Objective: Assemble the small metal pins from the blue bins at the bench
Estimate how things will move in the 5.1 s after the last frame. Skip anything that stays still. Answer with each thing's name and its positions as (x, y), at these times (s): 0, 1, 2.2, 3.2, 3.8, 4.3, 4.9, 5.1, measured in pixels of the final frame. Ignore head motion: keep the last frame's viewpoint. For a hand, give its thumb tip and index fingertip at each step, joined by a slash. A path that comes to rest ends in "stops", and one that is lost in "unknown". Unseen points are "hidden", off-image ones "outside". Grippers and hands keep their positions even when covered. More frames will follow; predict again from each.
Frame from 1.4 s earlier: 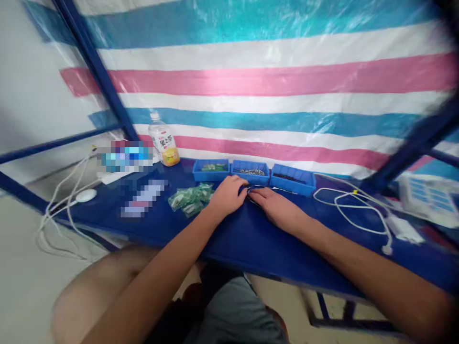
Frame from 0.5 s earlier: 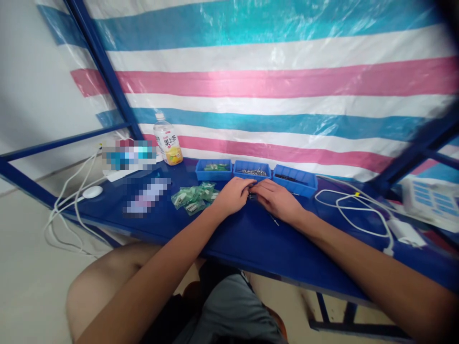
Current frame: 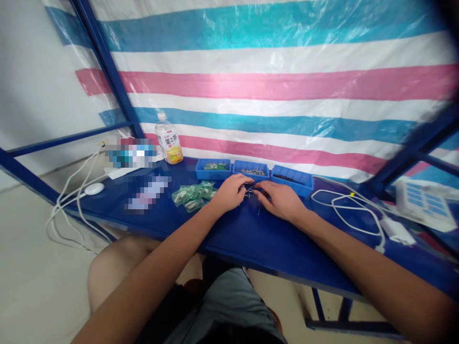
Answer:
small metal pin: (258, 210) (266, 222) (262, 182) (257, 184) (255, 185) (250, 187) (254, 186) (255, 187)
left hand: (243, 186)/(255, 183) (245, 185)/(254, 183) (255, 189)/(259, 181) (252, 191)/(262, 179) (256, 187)/(257, 179) (250, 188)/(244, 182) (254, 187)/(251, 172) (256, 187)/(254, 170)
right hand: (257, 193)/(254, 188) (263, 219)/(264, 217) (263, 180)/(265, 172) (260, 187)/(259, 183) (256, 188)/(254, 183) (254, 189)/(254, 179) (254, 189)/(258, 182) (254, 189)/(259, 180)

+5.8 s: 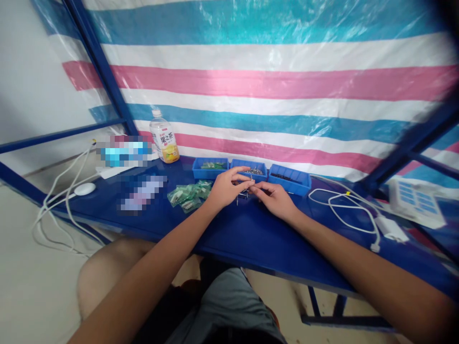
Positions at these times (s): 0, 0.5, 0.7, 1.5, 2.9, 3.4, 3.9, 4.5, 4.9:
small metal pin: (250, 186) (256, 176) hidden hidden hidden hidden hidden hidden hidden
left hand: (254, 183)/(252, 170) (240, 180)/(248, 171) (240, 181)/(248, 171) (247, 186)/(254, 173) (251, 187)/(251, 168) (251, 181)/(252, 174) (251, 184)/(253, 180) (251, 189)/(250, 186) (251, 188)/(253, 178)
right hand: (252, 189)/(248, 192) (256, 176)/(256, 184) (255, 194)/(249, 193) (260, 187)/(253, 181) (255, 186)/(255, 184) (260, 185)/(255, 178) (252, 191)/(251, 186) (255, 188)/(253, 186) (252, 192)/(253, 189)

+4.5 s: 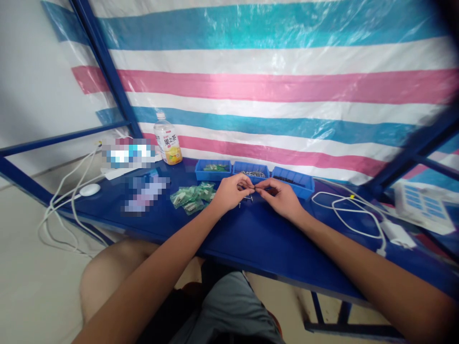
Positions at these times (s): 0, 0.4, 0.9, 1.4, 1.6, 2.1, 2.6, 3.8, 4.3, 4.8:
right hand: (258, 190)/(256, 188) (254, 195)/(256, 191) (257, 189)/(255, 198) (256, 193)/(252, 195) (255, 194)/(253, 202) (254, 196)/(255, 205) (257, 193)/(255, 198) (282, 196)/(277, 195) (272, 199)/(268, 197) (264, 199)/(260, 200)

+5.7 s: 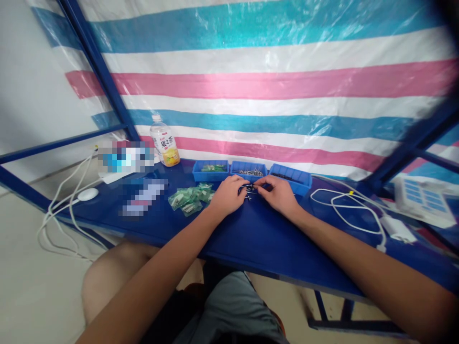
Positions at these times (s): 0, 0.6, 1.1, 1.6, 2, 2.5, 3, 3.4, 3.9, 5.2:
small metal pin: (254, 185) (257, 183) (255, 179) (255, 185) (249, 181) (247, 176) (254, 182) (252, 184) stops
left hand: (245, 187)/(252, 184) (248, 187)/(255, 177) (249, 187)/(254, 172) (253, 186)/(257, 185) (248, 180)/(250, 177) (247, 178)/(245, 176) (250, 184)/(252, 175) (252, 184)/(254, 180) (252, 187)/(248, 185) (251, 187)/(251, 183)
right hand: (258, 187)/(255, 186) (261, 188)/(258, 179) (260, 189)/(254, 177) (255, 189)/(254, 173) (255, 188)/(254, 174) (256, 186)/(255, 175) (258, 184)/(258, 183) (256, 189)/(255, 188) (256, 187)/(256, 182) (254, 190)/(253, 183)

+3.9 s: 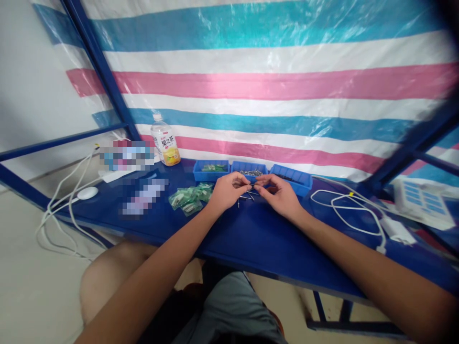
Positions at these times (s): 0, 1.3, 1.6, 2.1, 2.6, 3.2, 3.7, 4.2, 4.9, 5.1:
left hand: (252, 187)/(248, 185) (252, 187)/(252, 183) (253, 190)/(251, 188) (255, 188)/(252, 174) (254, 187)/(258, 182) (252, 192)/(247, 187) (253, 188)/(250, 177) (255, 187)/(256, 185) (251, 191)/(252, 188) (248, 188)/(250, 187)
right hand: (256, 187)/(256, 182) (254, 190)/(253, 184) (258, 186)/(256, 183) (257, 196)/(248, 182) (259, 189)/(257, 186) (254, 189)/(253, 185) (253, 192)/(252, 192) (255, 190)/(255, 192) (259, 177)/(257, 181) (259, 179)/(259, 188)

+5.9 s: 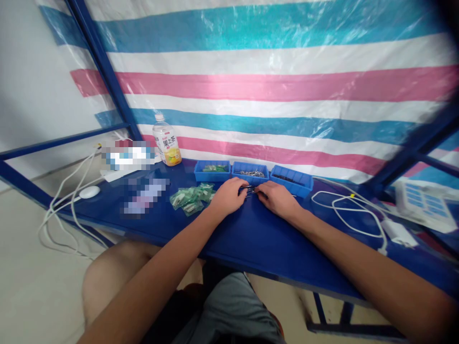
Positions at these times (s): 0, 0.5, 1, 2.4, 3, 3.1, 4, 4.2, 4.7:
left hand: (246, 189)/(251, 188) (249, 189)/(254, 185) (252, 189)/(257, 185) (250, 191)/(252, 189) (252, 190)/(253, 178) (253, 190)/(254, 177) (256, 189)/(257, 187) (257, 190)/(259, 187) (255, 185)/(257, 183)
right hand: (260, 194)/(253, 195) (261, 190)/(257, 181) (258, 188)/(260, 181) (257, 188)/(257, 184) (255, 192)/(255, 184) (255, 192)/(255, 183) (256, 191)/(252, 195) (257, 191)/(253, 188) (256, 188)/(254, 197)

